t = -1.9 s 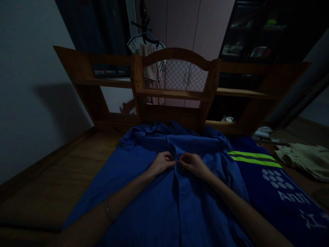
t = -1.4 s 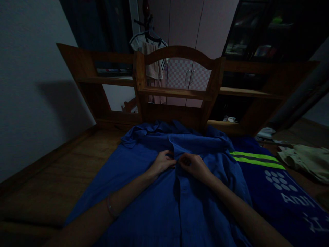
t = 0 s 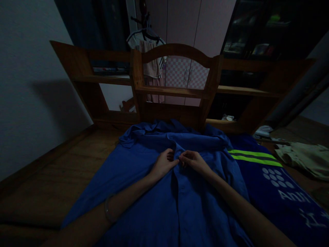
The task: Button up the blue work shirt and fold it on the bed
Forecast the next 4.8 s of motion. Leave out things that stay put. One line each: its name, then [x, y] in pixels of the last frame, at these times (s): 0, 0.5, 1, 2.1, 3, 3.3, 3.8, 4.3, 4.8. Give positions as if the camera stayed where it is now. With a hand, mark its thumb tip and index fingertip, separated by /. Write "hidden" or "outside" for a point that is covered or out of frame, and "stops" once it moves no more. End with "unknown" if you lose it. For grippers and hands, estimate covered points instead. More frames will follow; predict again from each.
blue work shirt: [168, 181] [168, 182] [167, 182] [167, 191] [168, 191] [168, 190] [168, 191] [167, 190] [167, 193]
left hand: [179, 161]/[177, 155] [177, 160]/[176, 158] [177, 159]/[176, 158] [171, 195]/[177, 189] [178, 195]/[182, 186] [180, 195]/[183, 185] [173, 195]/[176, 191] [173, 195]/[177, 195] [174, 195]/[177, 196]
right hand: [180, 156]/[180, 160] [180, 157]/[180, 160] [182, 156]/[183, 159] [192, 200]/[185, 198] [193, 200]/[187, 191] [191, 201]/[184, 190] [189, 199]/[183, 194] [186, 195]/[183, 195] [183, 193]/[182, 193]

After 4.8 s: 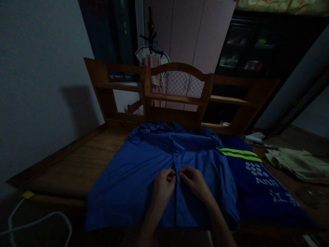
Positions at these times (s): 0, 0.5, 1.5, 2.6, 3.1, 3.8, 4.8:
left hand: [175, 176]/[177, 177] [175, 174]/[176, 174] [175, 174]/[173, 172] [174, 173]/[171, 168] [174, 174]/[173, 168] [177, 178]/[176, 169] [174, 178]/[177, 177]

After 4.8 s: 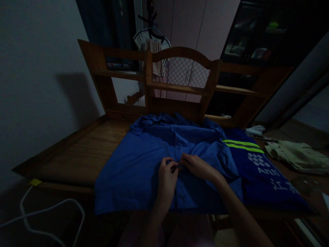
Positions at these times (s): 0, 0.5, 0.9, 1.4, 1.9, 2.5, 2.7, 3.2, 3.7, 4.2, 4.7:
left hand: [178, 167]/[181, 166] [178, 167]/[180, 163] [179, 166]/[180, 164] [174, 165]/[177, 164] [177, 205]/[171, 189] [180, 201]/[184, 194] [181, 200]/[184, 194] [177, 206]/[183, 202] [180, 203]/[185, 203] [178, 201]/[183, 204] [178, 191]/[181, 193]
right hand: [183, 161]/[183, 165] [184, 162]/[184, 166] [184, 161]/[183, 165] [189, 165]/[191, 170] [189, 215]/[187, 204] [199, 206]/[191, 199] [206, 199]/[200, 191] [198, 211]/[192, 202] [194, 204]/[191, 206] [191, 203]/[190, 206] [190, 200]/[188, 204]

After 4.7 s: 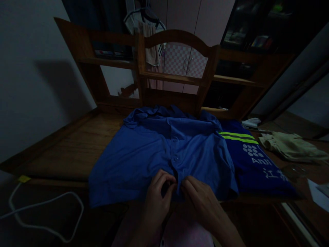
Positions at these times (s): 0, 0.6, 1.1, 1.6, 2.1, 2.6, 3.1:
left hand: [172, 183]/[176, 185] [172, 172]/[173, 175] [175, 170]/[176, 176] [174, 169]/[174, 179] [174, 172]/[173, 180] [176, 176]/[174, 183] [180, 179]/[177, 182]
right hand: [185, 191]/[183, 195] [181, 178]/[181, 184] [179, 177]/[179, 181] [177, 178]/[181, 181] [178, 178]/[181, 182] [181, 173]/[182, 179] [182, 173]/[184, 181]

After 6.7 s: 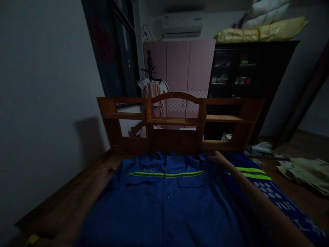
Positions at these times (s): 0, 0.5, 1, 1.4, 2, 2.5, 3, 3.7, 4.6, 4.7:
right hand: [207, 157]/[210, 159] [229, 146]/[226, 140] [220, 157]/[217, 152] [166, 159]/[167, 154] [188, 165]/[184, 159] [179, 166]/[178, 165] [186, 158]/[187, 163] [185, 156]/[184, 156] [178, 163]/[180, 164] [178, 162]/[181, 164]

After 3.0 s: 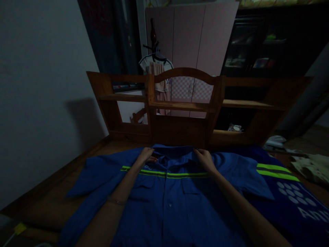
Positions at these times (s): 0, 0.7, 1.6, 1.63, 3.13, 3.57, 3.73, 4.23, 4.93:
right hand: [194, 149]/[195, 155] [194, 147]/[193, 147] [185, 154]/[187, 156] [185, 154]/[188, 156] [184, 157]/[184, 156] [184, 157]/[184, 156] [185, 155]/[185, 154] [185, 157]/[188, 155] [189, 154]/[188, 151]

